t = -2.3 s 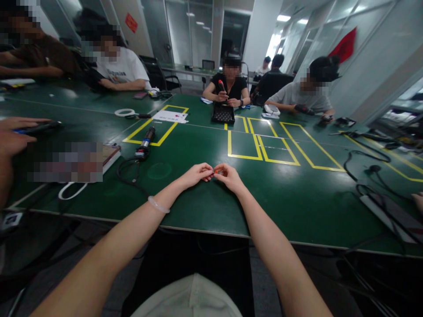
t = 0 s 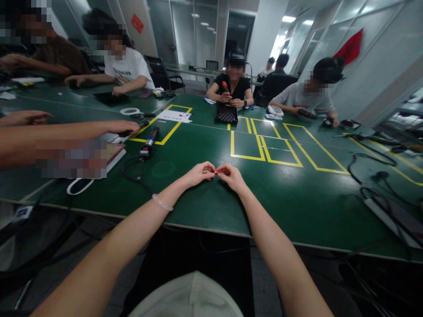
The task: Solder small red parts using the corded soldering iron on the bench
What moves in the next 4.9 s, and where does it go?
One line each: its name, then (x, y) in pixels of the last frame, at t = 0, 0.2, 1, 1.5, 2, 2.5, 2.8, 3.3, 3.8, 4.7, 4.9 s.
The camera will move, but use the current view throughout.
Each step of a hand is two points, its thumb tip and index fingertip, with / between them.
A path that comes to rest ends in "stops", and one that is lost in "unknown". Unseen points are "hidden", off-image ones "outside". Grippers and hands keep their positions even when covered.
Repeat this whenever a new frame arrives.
black corded soldering tool with blue label: (151, 142) (151, 142) (151, 142) (151, 142) (153, 142) (202, 153) (215, 157) (215, 158) (215, 158) (214, 157) (206, 154)
left hand: (216, 176)/(214, 171) (215, 178)/(213, 171) (215, 179)/(213, 172) (187, 158)/(186, 151) (160, 158)/(150, 150) (203, 171)/(198, 161) (213, 176)/(210, 164) (214, 176)/(210, 164) (214, 176)/(211, 164) (213, 172)/(208, 163) (205, 169)/(199, 159)

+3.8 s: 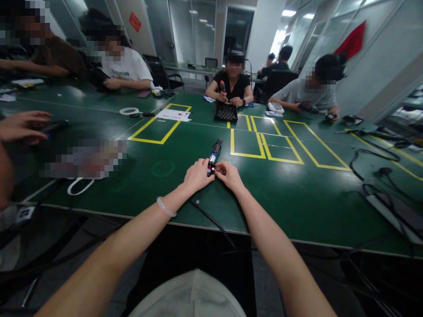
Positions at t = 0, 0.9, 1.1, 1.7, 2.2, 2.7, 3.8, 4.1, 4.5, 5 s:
black corded soldering tool with blue label: (213, 156) (212, 155) (205, 152) (166, 144) (162, 141) (165, 140) (160, 144) stops
left hand: (213, 174)/(210, 162) (213, 171)/(207, 161) (205, 168)/(199, 158) (165, 157)/(158, 148) (161, 156)/(158, 146) (164, 150)/(163, 146) (216, 163)/(218, 162) (218, 165)/(216, 167) (218, 171)/(216, 167) (218, 172)/(215, 167)

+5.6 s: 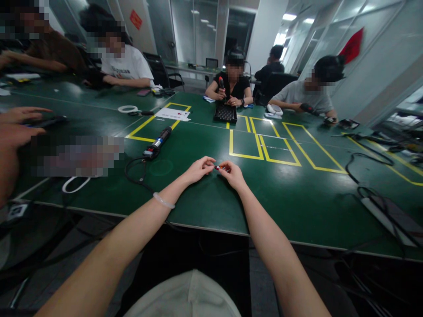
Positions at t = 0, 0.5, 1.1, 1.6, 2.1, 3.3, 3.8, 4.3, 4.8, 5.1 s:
black corded soldering tool with blue label: (158, 143) (158, 143) (174, 146) (210, 155) (212, 157) (213, 157) (212, 155) (184, 151) (157, 144) (158, 143)
left hand: (213, 168)/(214, 162) (162, 155)/(149, 141) (177, 164)/(169, 155) (211, 175)/(205, 166) (213, 175)/(208, 167) (215, 174)/(209, 162) (213, 172)/(207, 160) (183, 164)/(177, 154) (157, 157)/(149, 146) (156, 156)/(149, 150)

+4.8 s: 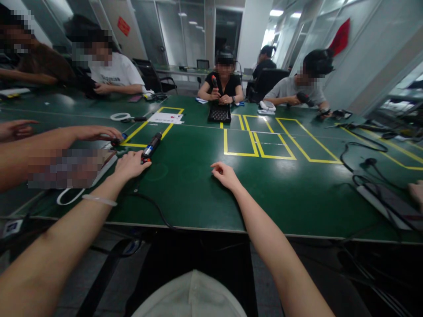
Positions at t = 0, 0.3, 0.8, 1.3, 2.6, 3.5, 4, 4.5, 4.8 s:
black corded soldering tool with blue label: (150, 149) (150, 149) (147, 151) (147, 151) (147, 151) (147, 151) (147, 151) (160, 153) (168, 155)
left hand: (152, 162)/(143, 152) (150, 161)/(143, 156) (182, 164)/(182, 164) (209, 167)/(211, 163) (208, 175)/(207, 170) (204, 166)/(206, 163) (155, 164)/(139, 149) unknown

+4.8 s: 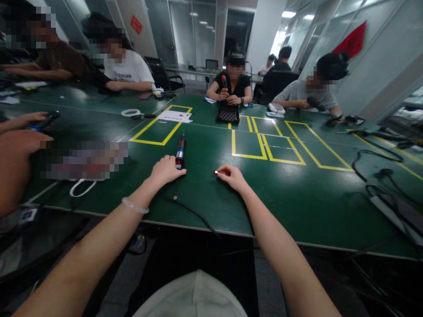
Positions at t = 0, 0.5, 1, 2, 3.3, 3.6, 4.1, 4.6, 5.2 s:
black corded soldering tool with blue label: (180, 153) (210, 161) (212, 160) (212, 160) (155, 144) (154, 144) (152, 147) stops
small red part: (216, 173) (217, 173) (215, 175) (212, 174) hidden hidden (199, 163) (217, 170) (219, 170)
left hand: (187, 170)/(175, 162) (215, 181)/(206, 172) (216, 182)/(208, 173) (213, 176)/(207, 167) (154, 159)/(148, 148) (153, 158)/(152, 150) (199, 157)/(202, 160) (218, 164)/(219, 167) (221, 172)/(218, 169)

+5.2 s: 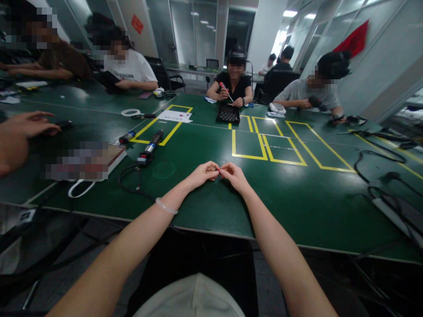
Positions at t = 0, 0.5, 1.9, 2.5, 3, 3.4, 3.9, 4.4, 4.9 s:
black corded soldering tool with blue label: (151, 148) (151, 148) (151, 148) (168, 151) (183, 154) (196, 157) (215, 162) stops
left hand: (221, 173)/(218, 170) (220, 174)/(217, 170) (209, 166)/(210, 163) unknown

